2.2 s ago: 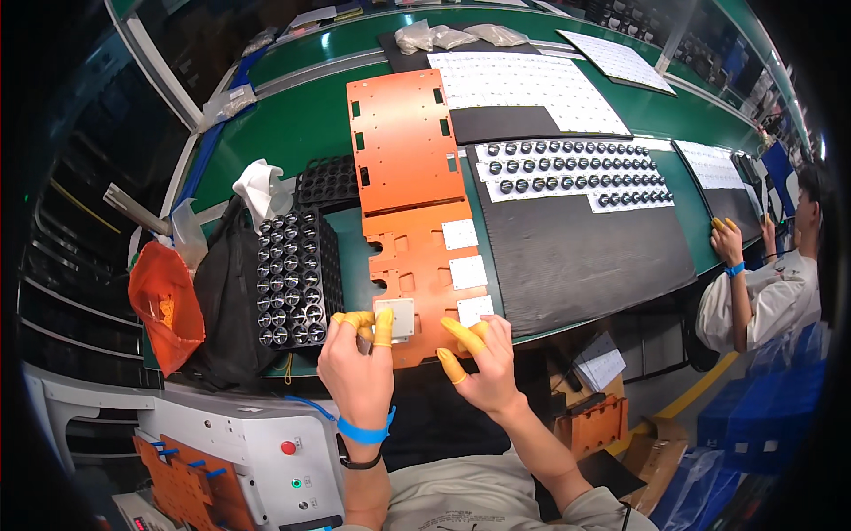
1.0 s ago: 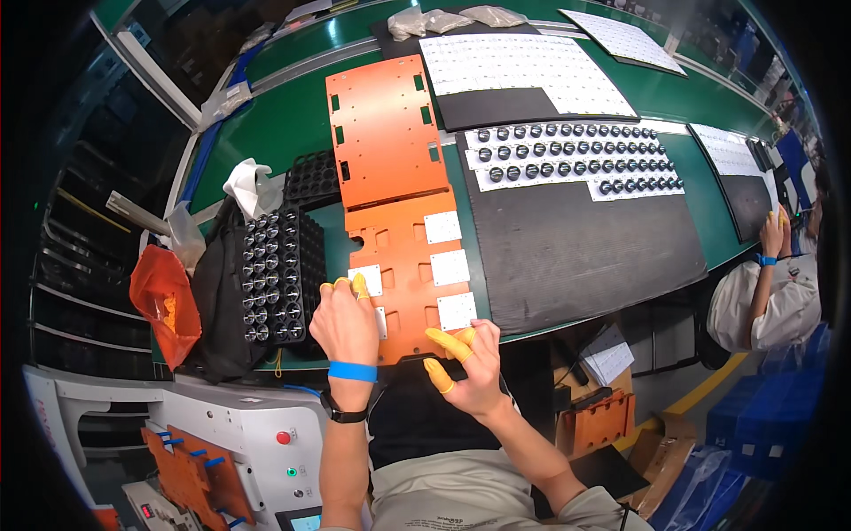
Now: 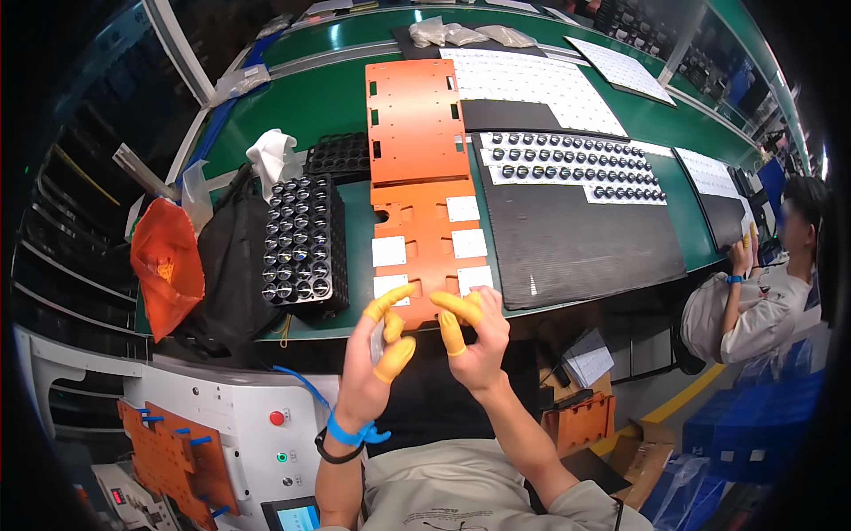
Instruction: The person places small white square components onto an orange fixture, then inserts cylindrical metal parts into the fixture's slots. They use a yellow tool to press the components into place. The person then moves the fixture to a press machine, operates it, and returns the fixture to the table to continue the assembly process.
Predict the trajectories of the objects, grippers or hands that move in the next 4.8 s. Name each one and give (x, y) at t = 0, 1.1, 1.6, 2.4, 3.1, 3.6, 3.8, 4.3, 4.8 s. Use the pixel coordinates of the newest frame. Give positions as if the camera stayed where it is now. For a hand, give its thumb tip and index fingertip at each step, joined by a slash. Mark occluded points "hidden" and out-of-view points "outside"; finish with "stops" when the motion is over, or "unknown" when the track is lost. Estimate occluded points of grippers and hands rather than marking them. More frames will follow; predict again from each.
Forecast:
white square plate: (378, 342) (376, 383) (336, 378) (340, 369) (355, 358) (407, 348) (411, 345) (408, 241) (394, 210)
black cylindrical lens part: hidden (321, 254) (353, 375) (358, 371) (370, 364) (406, 347) (409, 344) hidden hidden
left hand: (410, 341)/(402, 289) (369, 388)/(385, 352) (355, 406)/(330, 343) (367, 382)/(331, 349) (383, 380)/(345, 337) (387, 363)/(405, 330) (425, 357)/(403, 325) (405, 246)/(387, 245) (382, 214)/(373, 220)
right hand: (436, 313)/(436, 296) (307, 262)/(322, 248) (368, 384)/(349, 359) (376, 383)/(360, 357) (380, 381)/(368, 349) (414, 355)/(402, 327) (423, 353)/(412, 325) (418, 332)/(421, 286) (408, 339)/(416, 283)

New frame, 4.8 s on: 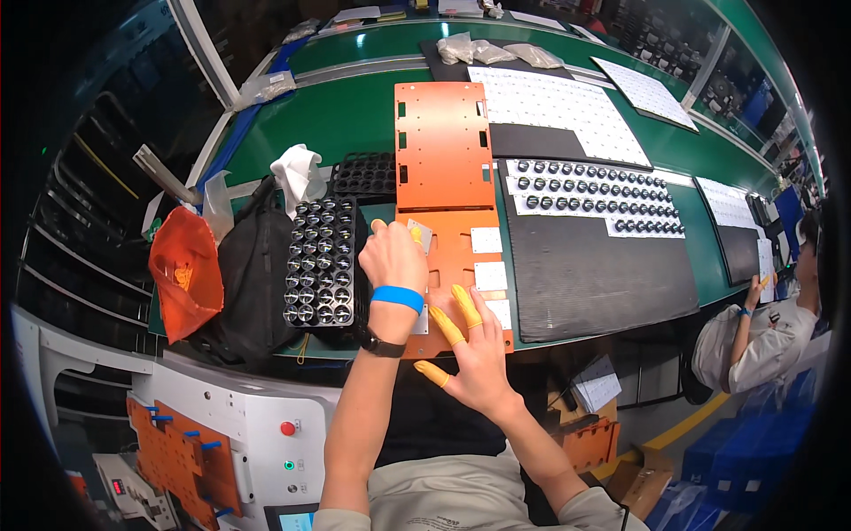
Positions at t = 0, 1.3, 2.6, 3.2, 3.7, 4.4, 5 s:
orange hinged fixture: (447, 219) (447, 219) (442, 281) (464, 290) (518, 306) (161, 469) (152, 473)
left hand: (407, 239)/(397, 244) (430, 321)/(395, 289) (435, 351)/(411, 330) (453, 356)/(421, 336) (470, 439)/(433, 390) (245, 522)/(218, 515) (201, 500)/(203, 507)
right hand: (424, 364)/(437, 312) (461, 347)/(455, 319) (482, 343)/(517, 292) (536, 287)/(528, 272) (612, 347)/(609, 291) (222, 460)/(200, 404) (155, 435)/(155, 414)

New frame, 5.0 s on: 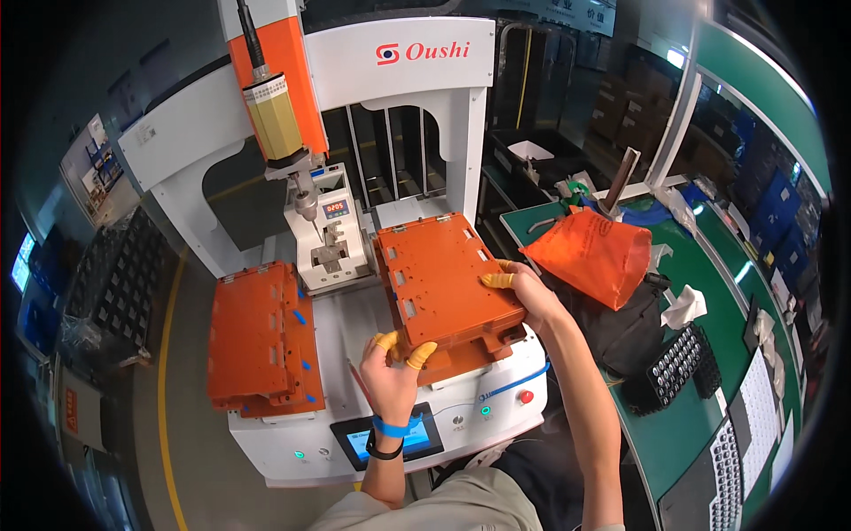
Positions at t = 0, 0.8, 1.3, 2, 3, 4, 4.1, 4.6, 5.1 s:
orange hinged fixture: (445, 281) (456, 261) stops
orange hinged fixture: (250, 335) (250, 335) (250, 335) (235, 324) (242, 357) (672, 481) (676, 476) (686, 444) (693, 437)
left hand: (432, 344)/(403, 340) (409, 351)/(374, 334) (270, 387)/(281, 382) (208, 355)/(234, 368) (207, 427)/(205, 383) (605, 469)/(610, 451) (603, 482)/(610, 456) (625, 461)/(628, 443) (625, 467)/(633, 439)
right hand: (484, 276)/(483, 263) (466, 442)/(466, 415) (471, 425)/(468, 401) (482, 430)/(480, 409) (493, 426)/(493, 403) (666, 496)/(665, 481) (677, 482)/(672, 469) (687, 464)/(678, 450) (638, 481)/(673, 456)

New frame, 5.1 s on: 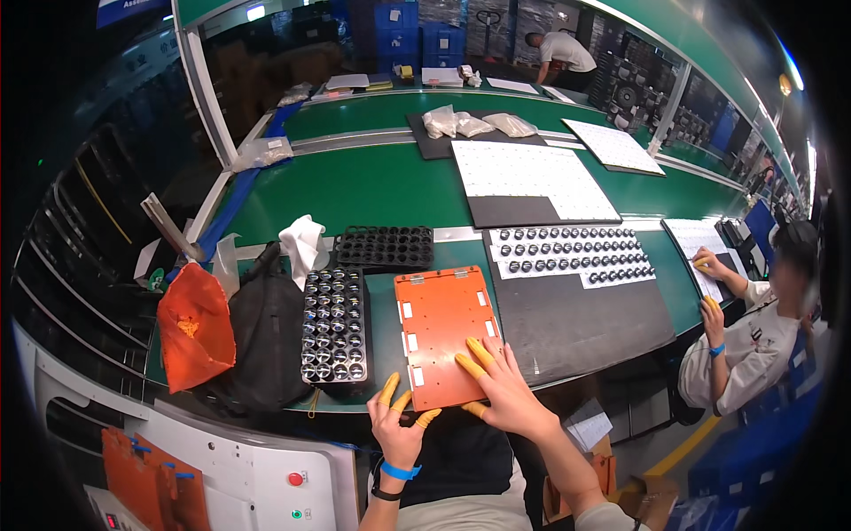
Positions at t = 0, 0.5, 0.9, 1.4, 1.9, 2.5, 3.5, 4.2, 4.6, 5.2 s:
orange hinged fixture: (448, 336) (446, 331) (438, 286) stops
white square plate with black lens: hidden (474, 300) (474, 300) (472, 301) (512, 283) (538, 317) (576, 288) (580, 281) stops
white square plate with black lens: hidden (481, 329) (481, 329) (481, 329) (504, 310) (513, 316) (513, 316) (513, 316) (512, 317) (550, 305)
right hand: (469, 403)/(464, 355) (493, 289)/(499, 252) (468, 231)/(468, 231) (483, 299)/(498, 305) (513, 276)/(521, 281) (525, 327)/(535, 324) (577, 293)/(586, 281) (580, 284)/(587, 271) (516, 321)/(529, 307) (552, 311)/(556, 295)

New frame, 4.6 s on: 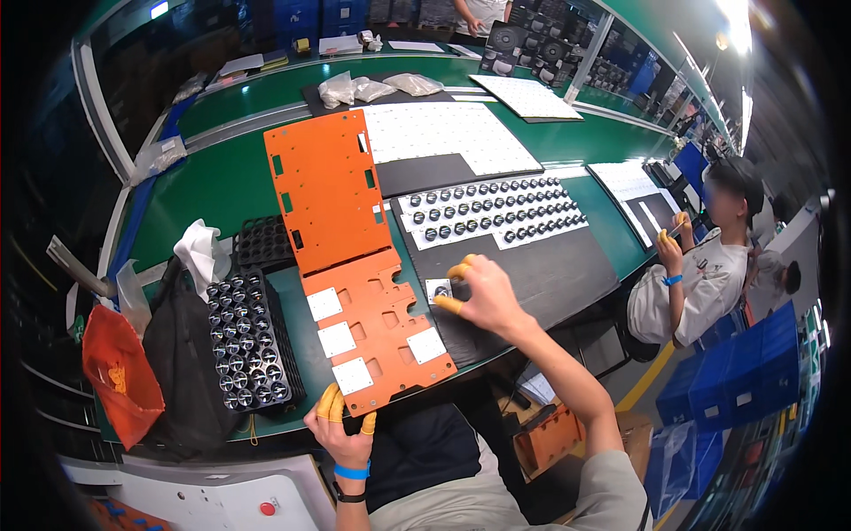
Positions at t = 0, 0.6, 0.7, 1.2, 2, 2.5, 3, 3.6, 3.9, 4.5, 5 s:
white square plate with black lens: (439, 291) (479, 270) (483, 268) (495, 244) stops
white square plate with black lens: (425, 345) (425, 345) (425, 345) (425, 345) (425, 345) (435, 335) (478, 279) (479, 253) (482, 245) stops
white square plate with black lens: (352, 376) (352, 376) (352, 376) (352, 376) (352, 376) (352, 376) (352, 376) (352, 376) (352, 376) (352, 376) (404, 337)
left hand: (378, 408)/(340, 391) (376, 408)/(341, 390) (376, 408)/(341, 390) (376, 409)/(342, 391) (377, 409)/(344, 391) (379, 409)/(346, 391) (377, 408)/(345, 392) (376, 409)/(343, 391) (377, 409)/(344, 391) (375, 408)/(344, 392) (359, 406)/(333, 389)
right hand: (444, 293)/(456, 276) (482, 275)/(485, 258) (486, 272)/(492, 256) (496, 249)/(504, 237) (468, 264)/(480, 263) (435, 318)/(456, 328) (499, 283)/(497, 273) (484, 259)/(488, 244) (486, 251)/(491, 236) (378, 351)/(384, 341) (348, 374)/(352, 371)

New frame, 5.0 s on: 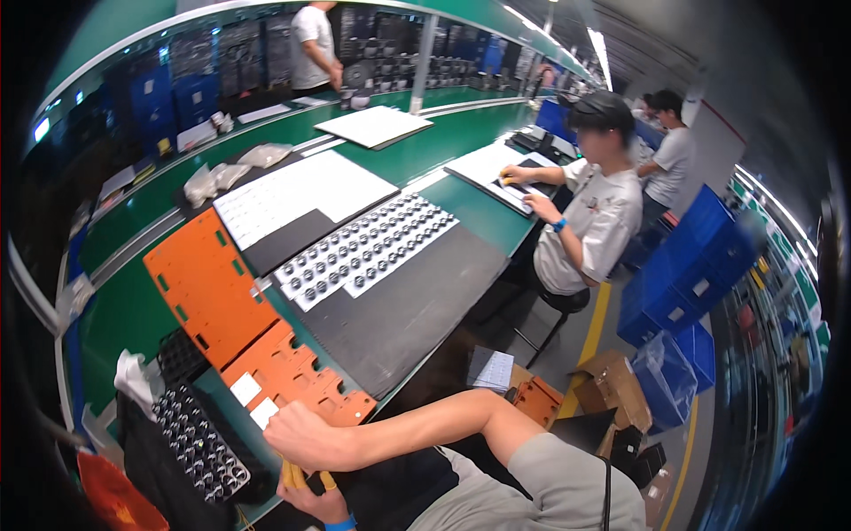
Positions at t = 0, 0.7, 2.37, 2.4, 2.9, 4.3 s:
white square plate with black lens: (325, 391) (358, 334) (348, 292) (347, 292) (346, 294) hidden
right hand: (295, 440)/(297, 436) (361, 321)/(370, 322) (350, 296)/(353, 281) (348, 297)/(351, 280) (251, 414)/(257, 403) (242, 371)/(246, 370)

